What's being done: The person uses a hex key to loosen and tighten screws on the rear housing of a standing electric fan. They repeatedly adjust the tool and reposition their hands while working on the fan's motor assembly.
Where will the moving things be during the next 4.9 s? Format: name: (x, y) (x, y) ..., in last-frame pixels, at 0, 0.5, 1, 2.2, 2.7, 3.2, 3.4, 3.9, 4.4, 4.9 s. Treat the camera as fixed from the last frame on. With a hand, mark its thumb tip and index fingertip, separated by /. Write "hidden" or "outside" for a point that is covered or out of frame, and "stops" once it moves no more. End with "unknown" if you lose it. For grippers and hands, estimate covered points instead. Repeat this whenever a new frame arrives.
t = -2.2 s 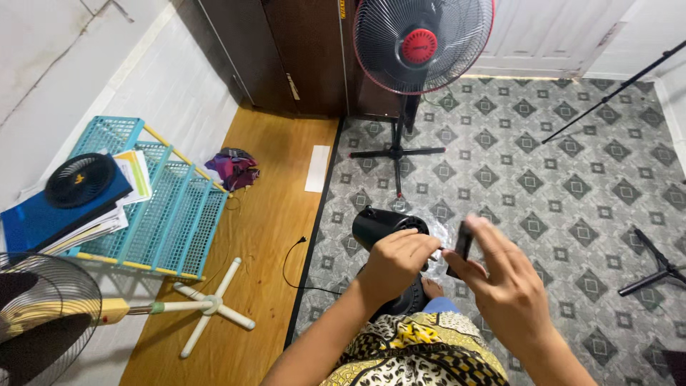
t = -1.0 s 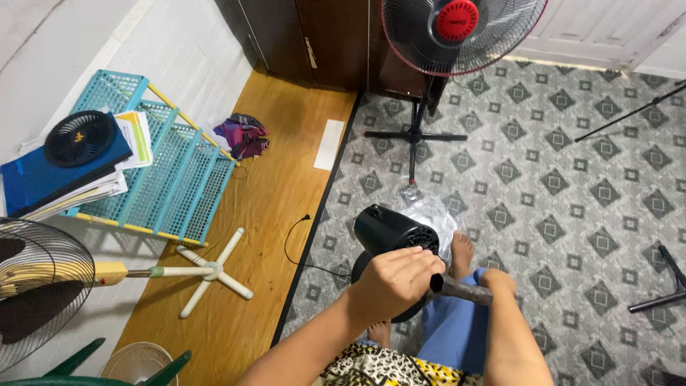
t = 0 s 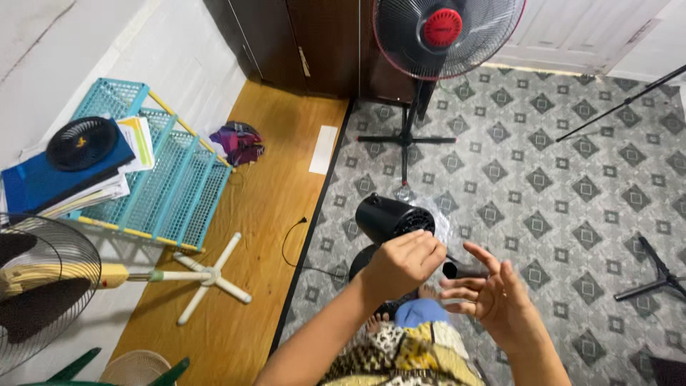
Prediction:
T-handle socket wrench screwdriver: (459, 269) (470, 271) (452, 251) (467, 253) (470, 253) (438, 250) (441, 252) (510, 293) (586, 346) (590, 349)
black stand fan without blades or guard: (393, 221) (398, 214) (391, 222) (389, 218) (390, 216) (390, 215) (390, 216) (422, 231) (493, 261) (489, 276)
left hand: (437, 250)/(440, 241) (408, 246)/(407, 230) (392, 229)/(390, 208) (394, 226)/(390, 203) (397, 224)/(392, 203) (398, 224)/(403, 211) (395, 231)/(403, 220) (432, 248)/(441, 240) (495, 292)/(505, 258) (495, 305)/(507, 275)
right hand: (507, 262)/(466, 247) (462, 269)/(479, 230) (438, 277)/(436, 270) (448, 253)/(455, 250) (453, 242)/(466, 238) (440, 267)/(421, 252) (441, 268)/(419, 237) (538, 318)/(503, 272) (581, 350)/(607, 348) (585, 385)/(584, 350)

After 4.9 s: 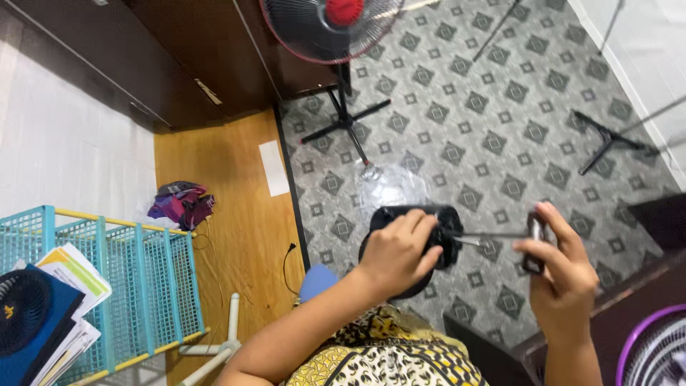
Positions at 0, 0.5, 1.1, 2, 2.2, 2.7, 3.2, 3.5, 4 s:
T-handle socket wrench screwdriver: (527, 238) hidden hidden hidden (580, 296) (581, 356) hidden hidden hidden
black-handled kitchen knife: hidden hidden outside outside outside (495, 264) (483, 227) (478, 235) (470, 232)
black stand fan without blades or guard: (416, 232) (355, 203) stops
left hand: (439, 250)/(433, 218) outside outside outside (228, 30)/(234, 31) (454, 294)/(451, 295) (460, 263)/(463, 254) (459, 262)/(459, 264) (463, 273)/(460, 264)
right hand: (543, 271)/(521, 243) (509, 142)/(505, 138) outside (534, 133)/(513, 136) (605, 295)/(576, 285) (577, 338)/(576, 344) (528, 317)/(534, 319) (536, 334)/(550, 316) (461, 242)/(456, 228)

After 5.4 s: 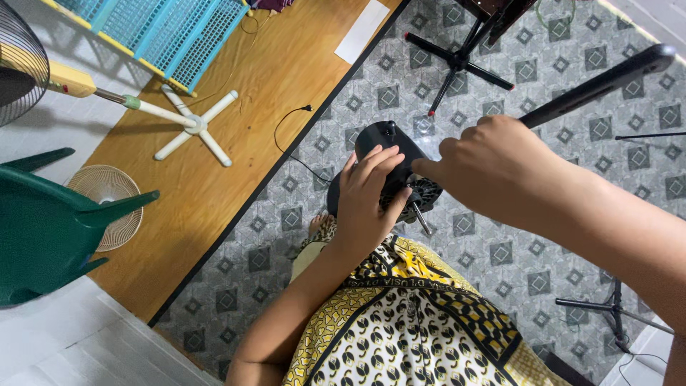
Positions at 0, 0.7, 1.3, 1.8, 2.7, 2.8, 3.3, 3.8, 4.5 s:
black-handled kitchen knife: (525, 120) (479, 83) (535, 123) (453, 219) (458, 218) (453, 218) (450, 214) (437, 209) (460, 218)
left hand: (408, 190)/(400, 157) (406, 190)/(396, 158) (398, 194)/(391, 162) (404, 195)/(401, 163) (406, 194)/(406, 166) (406, 195)/(406, 167) (400, 192)/(402, 186) stops
right hand: (457, 175)/(417, 161) (443, 147)/(414, 169) (458, 170)/(427, 153) (449, 228)/(446, 210) (442, 220)/(441, 201) (442, 219)/(438, 201) (439, 217)/(437, 201) (432, 215)/(425, 206) (440, 213)/(440, 202)

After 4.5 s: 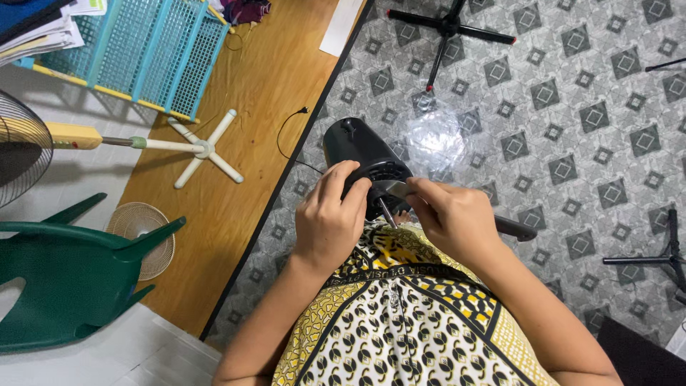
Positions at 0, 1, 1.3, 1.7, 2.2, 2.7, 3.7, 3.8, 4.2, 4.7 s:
black-handled kitchen knife: (434, 200) (425, 191) (425, 190) (424, 190) (424, 193) (418, 196) (440, 185) (468, 197) (515, 236) (582, 314)
left hand: (363, 191)/(365, 180) (364, 192)/(362, 182) (364, 191)/(361, 181) (362, 192)/(359, 184) (360, 191)/(356, 184) (359, 193)/(355, 185) (300, 188)/(303, 185) (302, 185)/(309, 183) (457, 199)/(454, 192) (595, 313)/(610, 314)
right hand: (412, 198)/(411, 186) (415, 197)/(406, 181) (409, 195)/(406, 181) (403, 194)/(400, 183) (404, 197)/(398, 182) (402, 203)/(397, 189) (440, 191)/(433, 183) (464, 184)/(457, 177) (525, 227)/(522, 216) (569, 316)/(554, 303)

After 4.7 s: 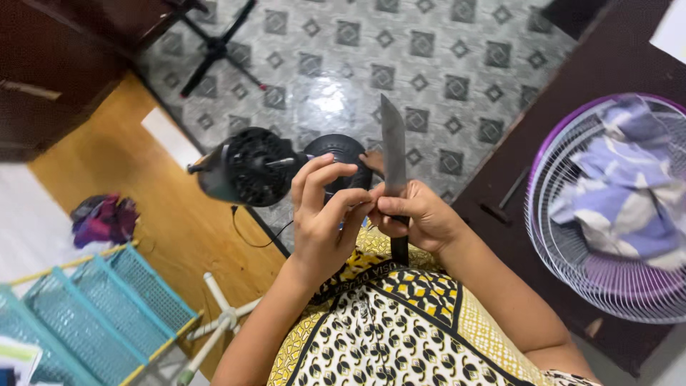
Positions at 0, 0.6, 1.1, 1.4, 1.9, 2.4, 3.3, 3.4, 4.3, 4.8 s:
T-handle socket wrench screwdriver: (502, 206) (502, 206) (502, 206) (502, 206) (502, 206) (502, 206) (471, 197) (471, 198) (397, 164) (324, 155)
black-handled kitchen knife: (396, 177) (481, 178) (487, 171) (488, 168) (468, 228) (475, 221) stops
black stand fan without blades or guard: (247, 167) (247, 167) (254, 145) (250, 139) (243, 117) (242, 124) (262, 135) (262, 136) (218, 151) (198, 143)
left hand: (368, 199)/(365, 194) (298, 188)/(283, 171) (276, 173)/(225, 147) (279, 170)/(229, 143) (274, 162)/(224, 133) (260, 165)/(212, 135) (268, 157)/(226, 139) (269, 156)/(228, 138) (269, 163)/(210, 132) (266, 167)/(212, 138)
right hand: (383, 201)/(373, 202) (484, 196)/(492, 193) (490, 190)/(499, 189) (486, 183)/(496, 183) (484, 233)/(485, 226) (486, 247)/(502, 215) (476, 201)/(483, 194) (477, 204)/(485, 196) (379, 181)/(371, 161) (313, 166)/(303, 155)

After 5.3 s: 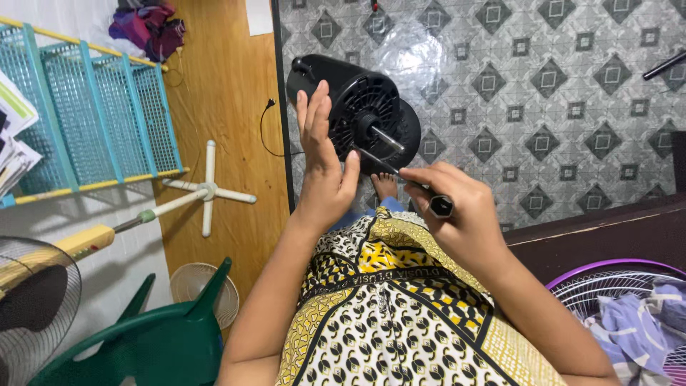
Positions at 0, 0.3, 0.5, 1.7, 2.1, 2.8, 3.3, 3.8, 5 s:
T-handle socket wrench screwdriver: (422, 190) (418, 194) (399, 194) (419, 175) (393, 182) (387, 170) (424, 166) (397, 185) (402, 173)
black stand fan without blades or guard: (347, 102) (349, 104) (345, 103) (338, 94) (341, 94) (335, 96) (332, 95) (341, 98) (325, 92)
left hand: (354, 152)/(327, 103) (352, 154)/(330, 101) (351, 152)/(326, 99) (343, 146)/(316, 97) (342, 146)/(317, 97) (335, 147)/(312, 91) (336, 148)/(308, 95) (345, 148)/(319, 96) (355, 184)/(363, 158)
right hand: (413, 193)/(405, 173) (413, 202)/(400, 176) (418, 217)/(389, 179) (403, 180)/(399, 175) (414, 192)/(406, 165) (413, 185)/(394, 157) (397, 171)/(393, 173) (406, 192)/(398, 173) (401, 184)/(395, 156)

